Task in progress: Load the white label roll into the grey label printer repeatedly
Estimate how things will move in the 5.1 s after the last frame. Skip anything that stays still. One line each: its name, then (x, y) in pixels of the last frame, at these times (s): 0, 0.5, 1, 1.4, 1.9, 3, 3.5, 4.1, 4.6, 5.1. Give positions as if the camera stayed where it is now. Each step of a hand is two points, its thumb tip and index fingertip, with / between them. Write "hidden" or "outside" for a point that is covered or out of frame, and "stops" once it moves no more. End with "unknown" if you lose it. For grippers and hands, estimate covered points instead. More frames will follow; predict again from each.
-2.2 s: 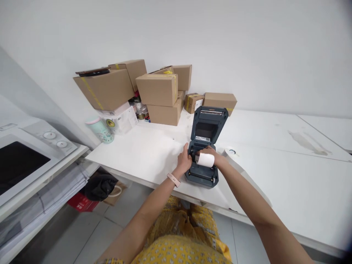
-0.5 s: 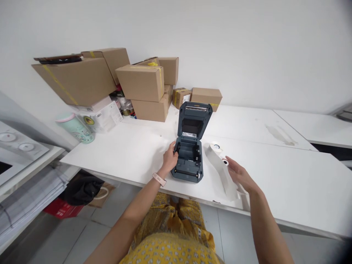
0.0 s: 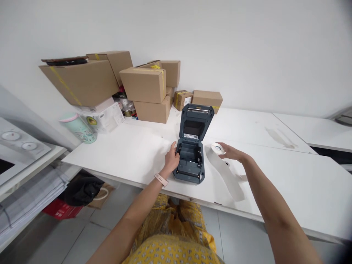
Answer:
large white label roll: (217, 151) (204, 151) (190, 152) stops
left hand: (177, 154)/(175, 142) (177, 154)/(176, 142) (177, 155)/(176, 143) (177, 155)/(176, 142) (177, 155)/(176, 143) (178, 154)/(176, 144) (178, 154)/(178, 145) (183, 163)/(176, 153) (184, 173)/(176, 157) unknown

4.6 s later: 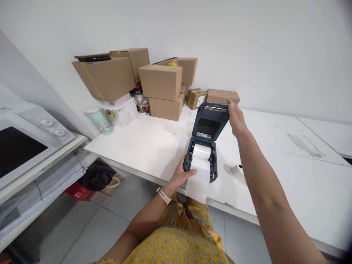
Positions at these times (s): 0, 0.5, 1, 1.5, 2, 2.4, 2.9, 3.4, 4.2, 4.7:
right hand: (232, 102)/(228, 101) (216, 166)/(210, 156) (211, 176)/(208, 164) (215, 177)/(208, 165) (216, 177)/(210, 164) (211, 172)/(204, 163) (216, 168)/(211, 159) (220, 174)/(222, 162) (230, 108)/(234, 101) (202, 145)/(201, 137)

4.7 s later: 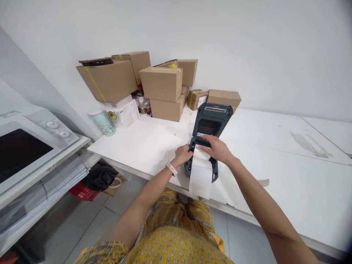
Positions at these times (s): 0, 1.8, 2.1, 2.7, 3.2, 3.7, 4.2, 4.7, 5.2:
small white label roll: hidden (250, 171) (207, 153) (202, 155) stops
large white label roll: (202, 153) (234, 149) stops
left hand: (190, 153)/(191, 147) (190, 153)/(192, 147) (190, 153)/(191, 146) (190, 153)/(191, 146) (194, 153)/(191, 147) (194, 153)/(191, 147) (194, 153)/(192, 147) (198, 172)/(187, 156) (198, 177)/(188, 159)
right hand: (202, 145)/(201, 138) (251, 171)/(245, 168) (208, 153)/(205, 148) (198, 156)/(198, 154) (201, 166)/(197, 163) (199, 172)/(195, 165) (199, 175)/(194, 166) (228, 138)/(227, 127) (220, 127)/(213, 122)

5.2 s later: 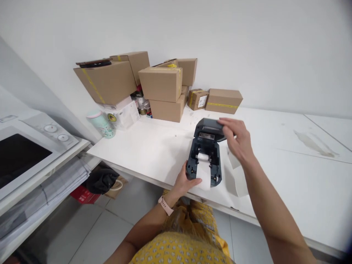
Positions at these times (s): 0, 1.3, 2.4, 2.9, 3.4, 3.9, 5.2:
small white label roll: (203, 157) (203, 157) (203, 157) (203, 157) (203, 156) hidden (254, 170)
large white label roll: (234, 154) (234, 154) (234, 154) (234, 154) (234, 154) (234, 154) (239, 149)
left hand: (202, 180)/(190, 161) (201, 187)/(199, 190) (194, 179)/(198, 191) (196, 152)/(193, 143) (196, 156)/(189, 141) (193, 155)/(188, 141) (192, 154)/(189, 142)
right hand: (224, 128)/(216, 123) (220, 181)/(214, 168) (215, 180)/(228, 164) (224, 132)/(241, 115) (206, 147)/(203, 147) unknown

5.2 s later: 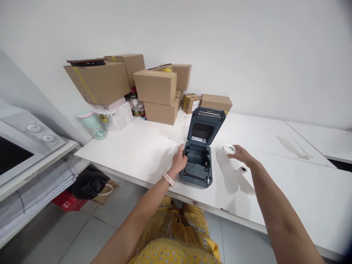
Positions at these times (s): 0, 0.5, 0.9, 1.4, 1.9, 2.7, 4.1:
large white label roll: (229, 152) (201, 150) (196, 154) (195, 156) (196, 156) (196, 157) hidden
left hand: (185, 157)/(182, 145) (185, 158)/(187, 145) (185, 158)/(186, 145) (185, 157)/(187, 145) (186, 157)/(186, 145) (188, 162)/(184, 152) (192, 168)/(183, 155)
right hand: (228, 155)/(230, 148) (203, 158)/(199, 146) (192, 161)/(190, 149) (192, 172)/(186, 164) (188, 183)/(185, 168) (188, 188)/(185, 174) (205, 185)/(202, 172)

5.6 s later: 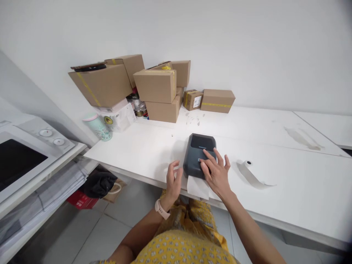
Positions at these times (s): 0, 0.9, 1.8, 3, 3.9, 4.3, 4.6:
small white label roll: (247, 165) (247, 165) (247, 165) hidden (210, 152) (199, 155) hidden
large white label roll: hidden (200, 155) (200, 151) (225, 152) (222, 154) stops
left hand: (180, 168)/(179, 163) (184, 144)/(184, 137) (188, 154)/(188, 151) stops
right hand: (204, 165)/(200, 164) (224, 159)/(227, 144) (197, 152)/(195, 140) (223, 157)/(226, 145) (212, 155)/(208, 150) (195, 155)/(197, 155) unknown

